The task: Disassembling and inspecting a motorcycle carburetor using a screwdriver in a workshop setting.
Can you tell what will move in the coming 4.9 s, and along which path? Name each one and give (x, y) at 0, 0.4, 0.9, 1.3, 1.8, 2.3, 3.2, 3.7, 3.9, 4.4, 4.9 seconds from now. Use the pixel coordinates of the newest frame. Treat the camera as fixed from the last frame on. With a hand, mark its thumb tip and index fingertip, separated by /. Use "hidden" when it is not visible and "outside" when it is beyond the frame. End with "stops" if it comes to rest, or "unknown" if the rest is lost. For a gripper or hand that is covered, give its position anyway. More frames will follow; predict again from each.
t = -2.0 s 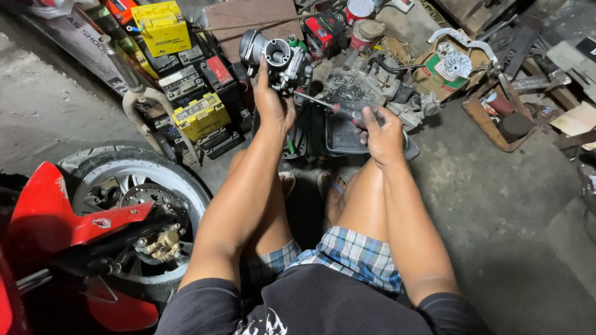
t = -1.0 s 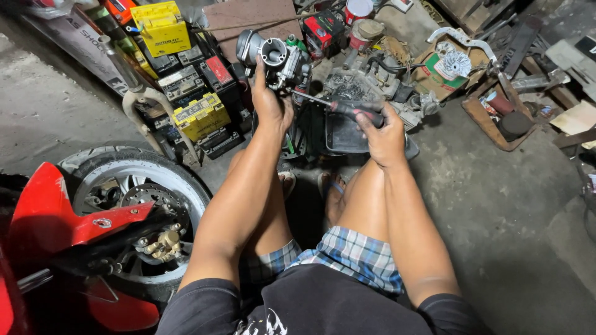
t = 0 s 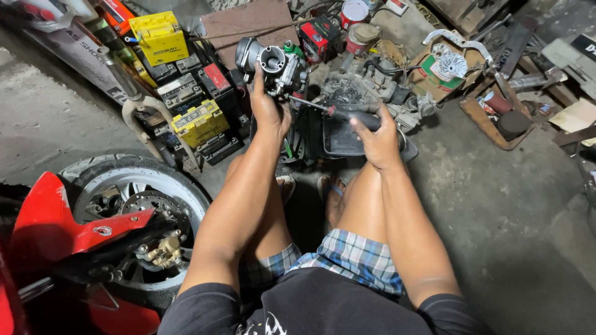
right hand: (353, 123)/(361, 112) (354, 122)/(360, 114) (353, 118)/(354, 114) (364, 111)/(356, 119) (364, 111)/(355, 121) (368, 109)/(358, 119) (356, 127)/(360, 114) (363, 116)/(354, 123) (352, 130)/(359, 114) (366, 115)/(355, 117) (365, 114)/(355, 123)

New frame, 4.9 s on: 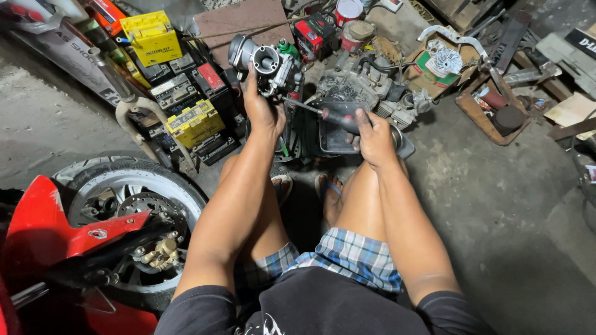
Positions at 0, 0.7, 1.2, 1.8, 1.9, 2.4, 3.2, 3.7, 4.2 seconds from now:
silver motorcycle carburetor: (266, 68) (267, 69) (268, 70) (269, 70) (265, 68) (269, 70) (266, 71) (267, 66) (259, 56)
left hand: (250, 69)/(262, 59) (252, 64)/(255, 67) (252, 63)/(252, 65) (252, 64)/(253, 67) (249, 62)/(250, 66) (253, 62)/(252, 65) (251, 72)/(257, 66) (251, 68)/(259, 61) (234, 62)/(252, 47)
right hand: (359, 111)/(350, 120) (360, 112)/(349, 117) (363, 107)/(350, 124) (361, 109)/(349, 118) (355, 118)/(356, 110) (360, 113)/(355, 115) (348, 123)/(354, 109) (349, 117)/(346, 114) (343, 125)/(337, 111)

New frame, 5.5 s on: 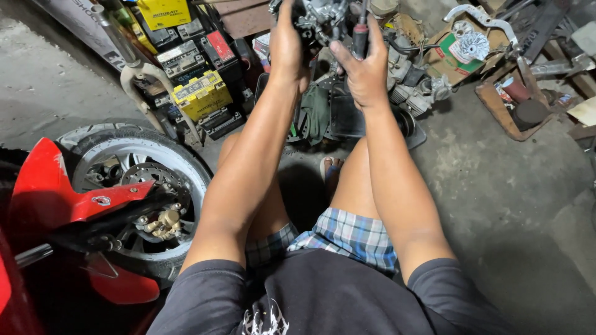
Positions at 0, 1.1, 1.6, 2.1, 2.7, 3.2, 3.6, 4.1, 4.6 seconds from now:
silver motorcycle carburetor: (315, 17) (335, 27) (343, 29) (327, 32) (310, 32) (311, 29) (297, 29) (286, 35) (283, 33)
screwdriver with black and red handle: (360, 31) (373, 42) (372, 47) (359, 48) (371, 59) (367, 64) (351, 75) (327, 71) (302, 105)
left hand: (286, 2)/(314, 6) (286, 14)/(308, 8) (314, 43)/(317, 21) (303, 28)/(319, 20) (282, 25)/(311, 23) (291, 22)/(311, 13) (268, 21)/(287, 11) (254, 22)/(271, 8) (254, 22)/(275, 10)
right hand: (334, 47)/(353, 20) (334, 62)/(383, 30) (365, 47)/(362, 38) (348, 48)/(354, 37) (371, 55)/(381, 40) (364, 65)/(373, 53) (351, 73)/(358, 57) (324, 86)/(330, 66) (315, 101)/(317, 99)

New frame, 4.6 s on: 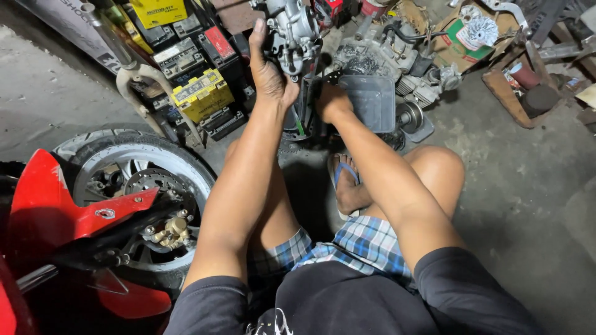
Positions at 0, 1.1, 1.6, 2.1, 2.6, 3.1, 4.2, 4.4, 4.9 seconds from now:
silver motorcycle carburetor: (292, 35) (295, 39) (295, 37) (290, 36) (292, 39) (298, 40) (308, 23) stops
screwdriver with black and red handle: (308, 104) (321, 109) stops
left hand: (261, 24)/(282, 10) (258, 30)/(285, 16) (259, 29)/(289, 14) (247, 31)/(279, 16) (249, 32)/(283, 16) (256, 35)/(289, 17) (276, 30)/(296, 17) stops
right hand: (322, 100)/(324, 97) (324, 98)/(327, 91) (322, 101)/(330, 92) (318, 101)/(328, 91) (356, 70)/(358, 65) (355, 120)/(362, 112) (349, 118)/(351, 112) (349, 117)/(350, 108) (353, 113)/(358, 112)

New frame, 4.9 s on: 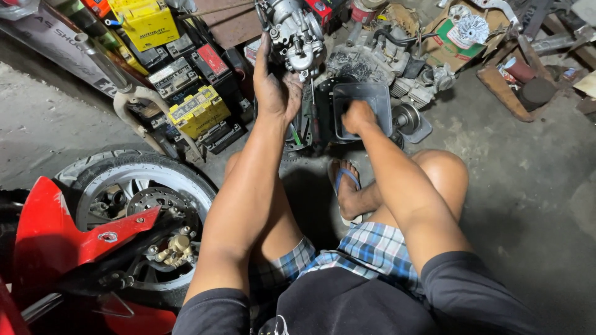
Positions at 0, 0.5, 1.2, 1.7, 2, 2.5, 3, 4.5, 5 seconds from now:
silver motorcycle carburetor: (294, 33) (296, 35) (301, 36) (299, 39) (298, 39) (298, 39) (297, 38) (281, 31) (260, 31)
screwdriver with black and red handle: (315, 117) (315, 117) (315, 117) (315, 117) (315, 117) (315, 117) (315, 117) (314, 123) (332, 47)
small thin metal pin: hidden (354, 43) (336, 31) (317, 39) hidden hidden hidden hidden hidden
left hand: (265, 41)/(282, 26) (272, 43)/(282, 34) (275, 43)/(290, 36) (283, 48)/(293, 41) (285, 47)/(293, 39) (282, 47)/(291, 34) (281, 48)/(288, 37) (269, 42)/(276, 38) (245, 43)/(252, 33)
right hand: (347, 117)/(353, 116) (361, 51)/(359, 40) (345, 36)/(355, 20) (321, 44)/(323, 31) (319, 45)/(320, 34) (323, 46)/(318, 32) (317, 49)/(316, 31) (328, 118)/(330, 112) (333, 79)/(342, 48)

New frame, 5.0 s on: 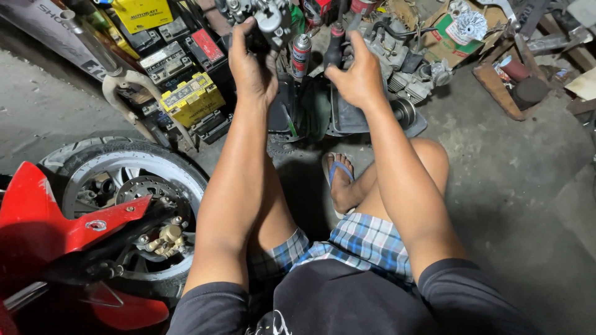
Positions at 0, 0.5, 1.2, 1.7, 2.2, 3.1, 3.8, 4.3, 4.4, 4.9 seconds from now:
silver motorcycle carburetor: (261, 16) (289, 27) (277, 25) (268, 25) (254, 23) (249, 25) (255, 25) (261, 25) (269, 30) (265, 34)
screwdriver with black and red handle: (336, 35) (356, 21) (345, 35) (335, 45) (393, 25) (316, 41) (321, 50) (329, 54) (328, 56) (314, 62)
left hand: (245, 27)/(253, 17) (272, 35)/(286, 30) (259, 35)/(270, 30) (249, 33)/(263, 21) (237, 31)/(250, 20) (230, 34)/(242, 22) (242, 36)/(255, 23) (251, 38)/(258, 30) (261, 43)/(264, 36) (247, 41)/(259, 31)
right hand: (334, 70)/(345, 38) (352, 36)/(379, 6) (336, 43)/(339, 26) (340, 42)/(322, 30) (391, 22)/(378, 10) (360, 56)/(357, 42) (355, 61)/(356, 52) (349, 63)/(348, 55) (343, 66)/(343, 50) (313, 74)/(314, 52)

